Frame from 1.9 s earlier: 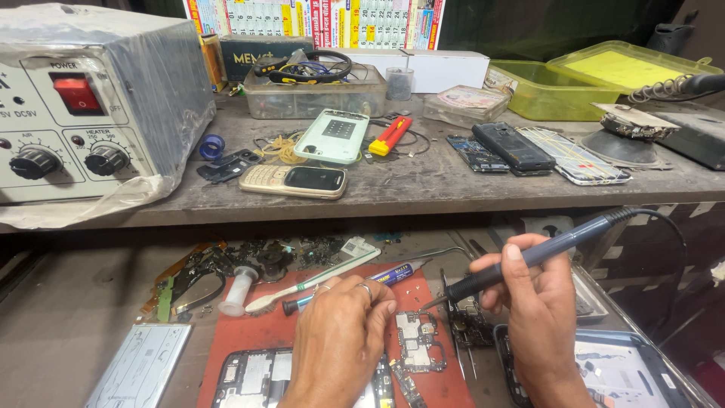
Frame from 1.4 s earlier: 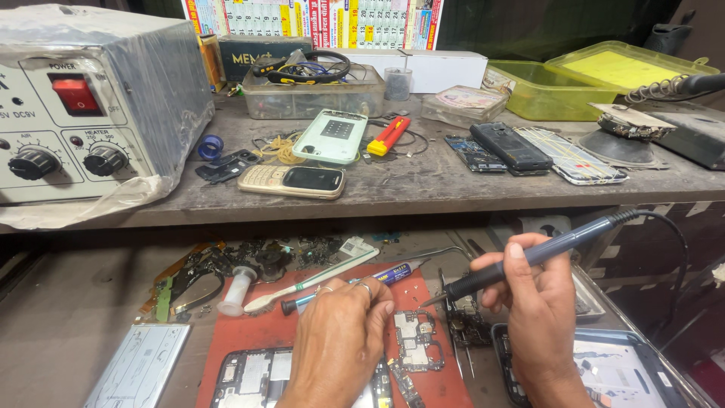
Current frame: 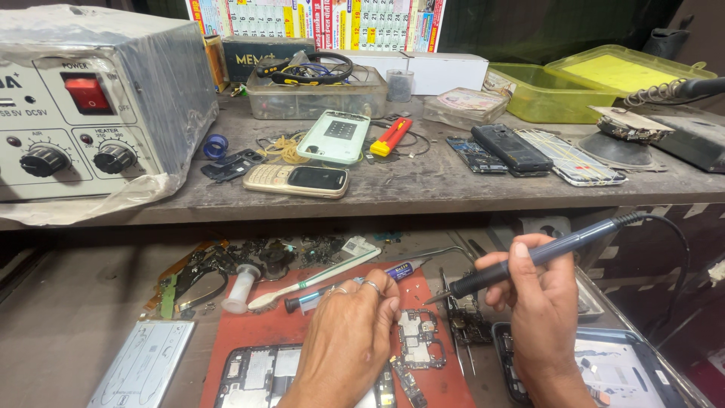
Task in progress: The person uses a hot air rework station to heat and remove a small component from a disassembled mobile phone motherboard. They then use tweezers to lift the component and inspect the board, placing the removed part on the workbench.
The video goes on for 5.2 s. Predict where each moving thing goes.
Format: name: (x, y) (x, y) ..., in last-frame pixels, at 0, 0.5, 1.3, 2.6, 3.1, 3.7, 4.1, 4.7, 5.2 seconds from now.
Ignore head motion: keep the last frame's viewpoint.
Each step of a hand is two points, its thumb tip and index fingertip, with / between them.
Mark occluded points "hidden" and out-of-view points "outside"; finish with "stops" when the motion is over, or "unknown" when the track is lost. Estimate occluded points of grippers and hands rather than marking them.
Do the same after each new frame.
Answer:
blue-handled soldering iron: (535, 257) (534, 257) (548, 257) (545, 258) (550, 258) (564, 262) (573, 264) (580, 264) (580, 264)
phone motherboard with silver shields: (420, 340) (420, 340) (420, 340) (420, 340) (428, 339) (413, 334) (419, 301) (447, 339) (445, 347)
left hand: (392, 296)/(391, 304) (396, 302)/(392, 308) (354, 307)/(359, 299) (349, 307)/(363, 298) (434, 378)/(416, 324) (413, 302)/(410, 296) (434, 286)/(435, 272) (438, 338)/(482, 346) (427, 349)/(466, 344)
right hand: (522, 247)/(519, 241) (522, 247)/(519, 242) (537, 245)/(531, 240) (533, 247)/(526, 241) (535, 246)/(532, 240) (555, 246)/(554, 240) (566, 247)/(563, 240) (571, 247)/(568, 242) (572, 247)/(569, 242)

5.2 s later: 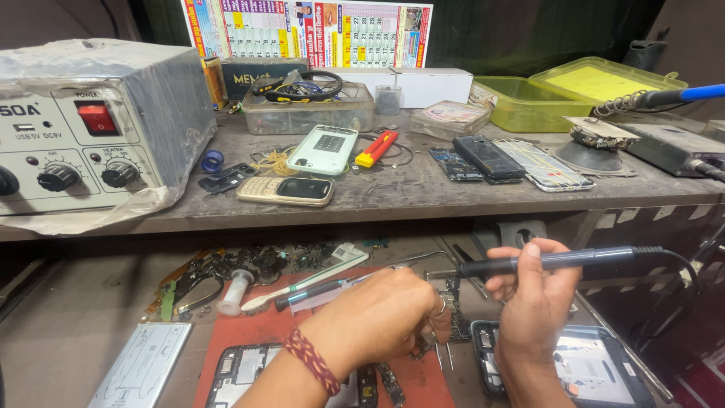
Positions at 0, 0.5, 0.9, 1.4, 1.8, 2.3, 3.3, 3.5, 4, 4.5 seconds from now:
blue-handled soldering iron: (544, 263) (543, 263) (538, 262) (534, 260) (531, 260) (522, 259) (511, 260) stops
phone motherboard with silver shields: (421, 342) (413, 335) (409, 333) (411, 333) (408, 335) stops
left hand: (403, 343)/(438, 338) (387, 323)/(438, 318) (391, 331)/(396, 294) (406, 363)/(405, 298) (403, 359)/(404, 294) (351, 288)/(354, 278) (339, 309)/(344, 308) (347, 305)/(350, 303) (336, 317)/(335, 315) (336, 309)/(334, 313)
right hand: (535, 247)/(535, 243) (535, 247)/(534, 243) (528, 247)/(528, 243) (522, 246)/(521, 241) (518, 247)/(518, 240) (510, 247)/(511, 239) (498, 249)/(496, 241) stops

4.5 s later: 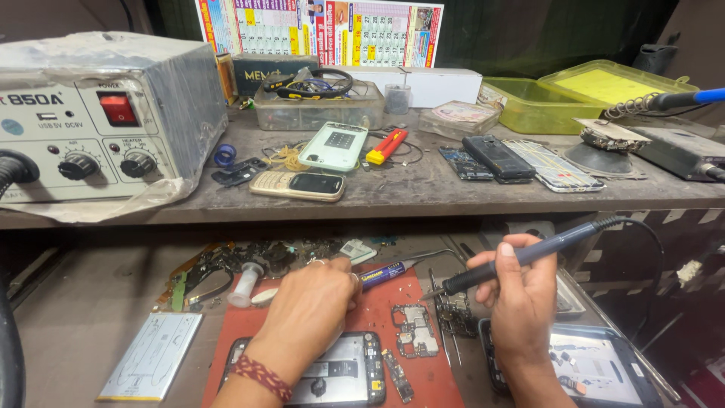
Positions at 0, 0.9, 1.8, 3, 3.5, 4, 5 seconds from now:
blue-handled soldering iron: (521, 257) (528, 257) (533, 257) (502, 257) (492, 258) (498, 260) (488, 261)
left hand: (347, 304)/(346, 307) (362, 293)/(368, 294) (367, 298)/(367, 300) (362, 311)/(371, 306) (361, 308)/(372, 301) (358, 313)/(369, 303) (357, 315)/(368, 304)
right hand: (510, 247)/(508, 240) (517, 247)/(515, 238) (522, 244)/(523, 237) (487, 251)/(488, 240) (476, 254)/(479, 243) (483, 255)/(483, 243) (469, 260)/(472, 246)

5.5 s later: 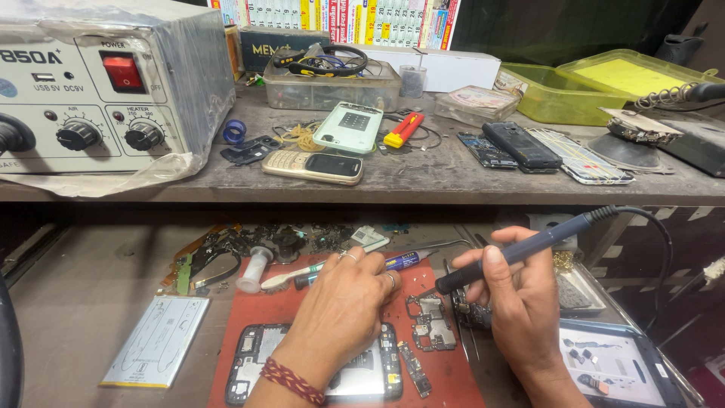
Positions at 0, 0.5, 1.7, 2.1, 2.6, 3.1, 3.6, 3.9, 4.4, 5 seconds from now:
left hand: (375, 298)/(388, 293) (383, 293)/(386, 294) (401, 302)/(401, 297) (408, 307)/(413, 304) (413, 306)/(418, 311) (419, 302)/(422, 305) (409, 293)/(409, 288) (405, 296)/(404, 289) (397, 295)/(395, 299) (390, 295)/(391, 298)

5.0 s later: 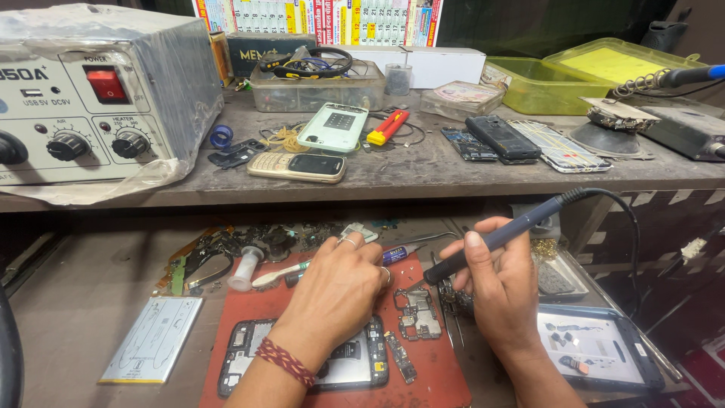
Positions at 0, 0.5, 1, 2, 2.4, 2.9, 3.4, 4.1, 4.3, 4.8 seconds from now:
left hand: (373, 287)/(374, 289) (365, 275)/(377, 271) (376, 293)/(378, 296) (369, 293)/(386, 290) (369, 291)/(385, 287) (377, 291)/(386, 287) (384, 289)/(380, 287) (382, 293)/(375, 286) (383, 291)/(374, 279) (373, 285)/(369, 279)

